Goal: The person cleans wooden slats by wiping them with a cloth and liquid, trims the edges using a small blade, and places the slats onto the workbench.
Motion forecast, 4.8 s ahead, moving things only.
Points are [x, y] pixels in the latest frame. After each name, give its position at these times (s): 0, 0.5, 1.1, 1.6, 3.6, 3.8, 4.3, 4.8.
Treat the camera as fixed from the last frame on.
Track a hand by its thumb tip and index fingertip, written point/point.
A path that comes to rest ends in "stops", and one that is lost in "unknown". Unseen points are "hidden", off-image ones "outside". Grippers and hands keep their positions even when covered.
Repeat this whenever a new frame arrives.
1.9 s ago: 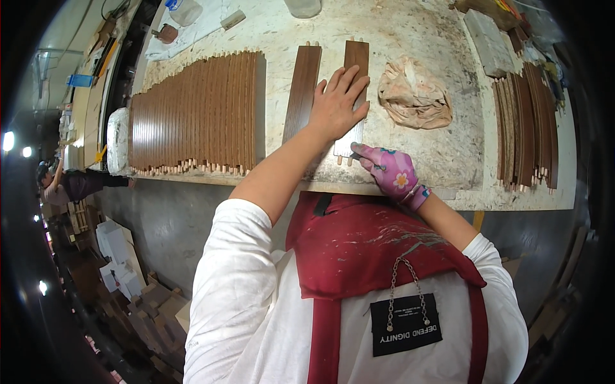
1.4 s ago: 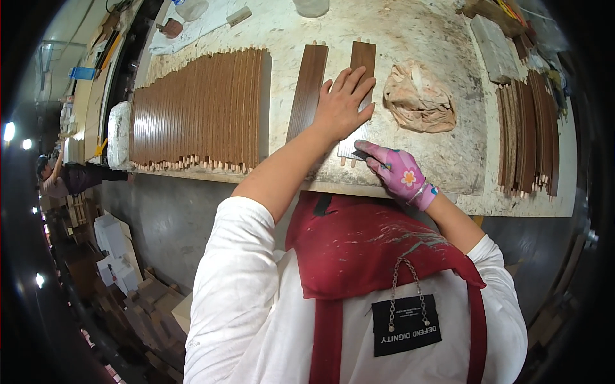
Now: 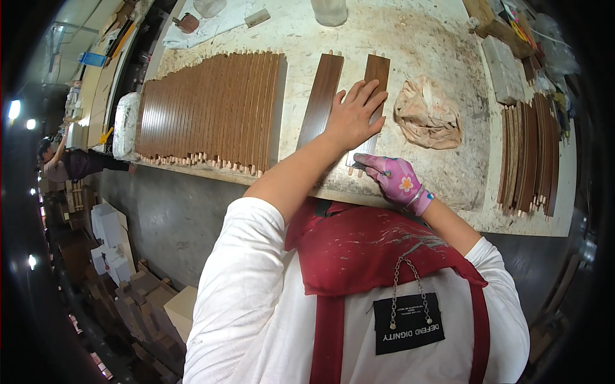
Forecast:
small dark metal blade: [358, 165] [356, 185] [360, 166] [364, 168] [374, 168] [378, 160] [463, 102] [509, 61]
right hand: [369, 170]/[357, 159] [369, 182]/[356, 172] [370, 170]/[359, 157] [374, 175]/[363, 161] [385, 170]/[373, 158] [388, 166]/[375, 156] [468, 116]/[462, 104] [512, 65]/[510, 55]

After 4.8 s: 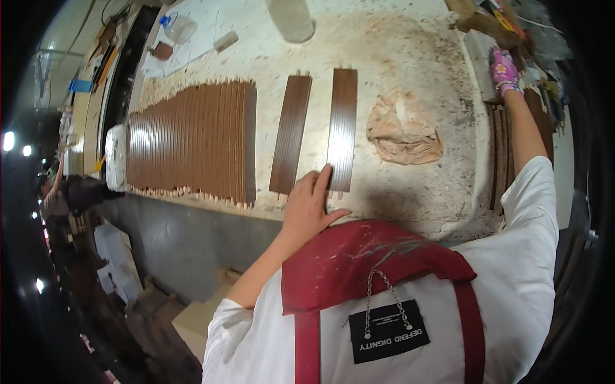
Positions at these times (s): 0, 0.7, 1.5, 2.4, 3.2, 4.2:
brown wooden slat with dowels: [342, 130] [341, 135] [335, 134] [311, 90] [282, 86] [291, 98]
small dark metal blade: [492, 55] [488, 59] [494, 69] stops
thin cotton swab: hidden hidden hidden hidden [180, 88] [208, 102]
left hand: [343, 211]/[324, 165] [314, 196]/[292, 166] [306, 187]/[268, 159] [193, 64]/[189, 66] [180, 80]/[178, 81] [212, 95]/[206, 97]
right hand: [496, 57]/[493, 47] [490, 65]/[489, 55] [353, 162]/[341, 158] [313, 83]/[309, 80] [277, 82]/[281, 72] [289, 95]/[282, 92]

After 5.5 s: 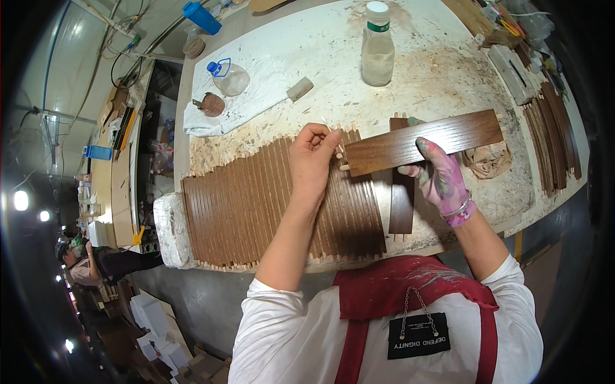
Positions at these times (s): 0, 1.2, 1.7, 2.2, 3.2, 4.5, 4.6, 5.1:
brown wooden slat with dowels: [425, 141] [427, 142] [431, 144] [464, 150] [535, 167] [509, 192] [515, 190] [544, 145]
crumpled stained beige cloth: [487, 159] [487, 159] [487, 159] [487, 159] [476, 139] [504, 164] [502, 136] [510, 148]
thin cotton swab: [338, 145] [344, 145] [285, 98] hidden hidden hidden hidden hidden
left hand: [337, 132]/[332, 136] [349, 147]/[343, 151] [283, 98]/[282, 101] [356, 112]/[353, 104] [462, 159]/[456, 145] [481, 136]/[499, 119] [486, 153]/[494, 141] [541, 179]/[538, 173]
right hand: [424, 140]/[412, 138] [425, 140]/[411, 133] [431, 142]/[420, 138] [474, 149]/[461, 131] [530, 161]/[523, 151] [513, 169]/[509, 151] [517, 179]/[516, 159] [541, 204]/[537, 193]

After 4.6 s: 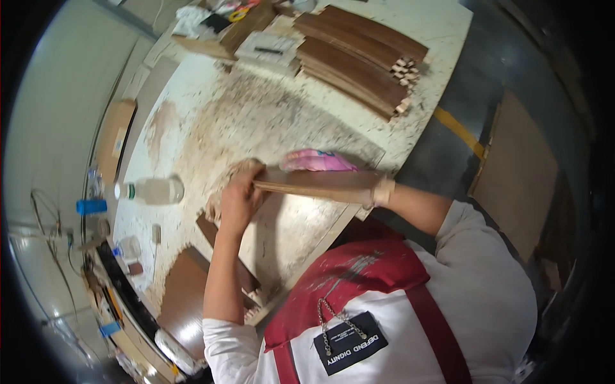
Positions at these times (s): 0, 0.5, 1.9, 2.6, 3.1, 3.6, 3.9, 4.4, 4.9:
brown wooden slat with dowels: [315, 185] [317, 102] [359, 60] stops
crumpled stained beige cloth: [227, 187] [240, 189] [256, 185] [216, 198] [223, 203] [202, 220] [206, 187] [213, 268] [226, 190]
brown wooden slat with dowels: hidden hidden hidden [221, 279] [214, 268] [265, 244] [262, 244] [244, 232] [257, 230]
left hand: [261, 185]/[260, 166] [339, 143]/[340, 133] [247, 151]/[249, 149] [235, 285]/[206, 278] [215, 283]/[208, 276] [249, 252]/[265, 238] [241, 256]/[269, 249] [227, 251]/[244, 239] [255, 248]/[258, 235]
right hand: [296, 184]/[282, 166] [377, 154]/[370, 142] [352, 172]/[346, 168] [243, 222]/[234, 206] [253, 218]/[237, 201] [247, 215]/[236, 208] [233, 195]/[230, 179] [246, 251]/[236, 246] [265, 192]/[256, 185]

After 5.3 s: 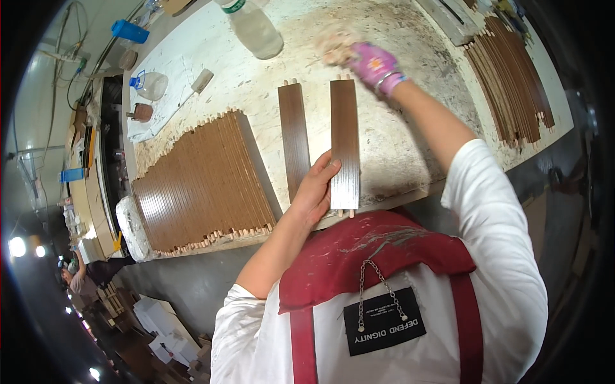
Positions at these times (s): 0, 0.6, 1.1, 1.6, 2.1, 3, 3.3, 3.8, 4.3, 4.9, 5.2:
crumpled stained beige cloth: [337, 46] [362, 61] [431, 61] [431, 61] [431, 61] [361, 96] [377, 54] [390, 50] [396, 69] stops
brown wooden slat with dowels: [345, 144] [326, 132] [427, 65] [505, 70] [508, 80] stops
brown wooden slat with dowels: hidden hidden hidden [266, 163] [259, 162] [342, 176] [341, 156] [334, 142] [321, 111] [335, 120] [320, 101]
left hand: [334, 161]/[340, 152] [321, 156]/[321, 145] [282, 156]/[272, 127] [253, 159]/[226, 140] [249, 155]/[234, 130] [328, 173]/[352, 176] [323, 161]/[351, 173] [314, 146]/[345, 159] [292, 124]/[329, 134] [282, 163]/[286, 151] [173, 114]/[174, 107]
right hand: [344, 65]/[349, 59] [373, 89]/[374, 61] [447, 104]/[461, 64] [509, 83]/[513, 72] [332, 123]/[329, 91] [374, 142]/[362, 129] [372, 78]/[376, 82] [381, 68]/[386, 65] [358, 96]/[354, 79] [351, 98]/[344, 105] [333, 93]/[325, 100]

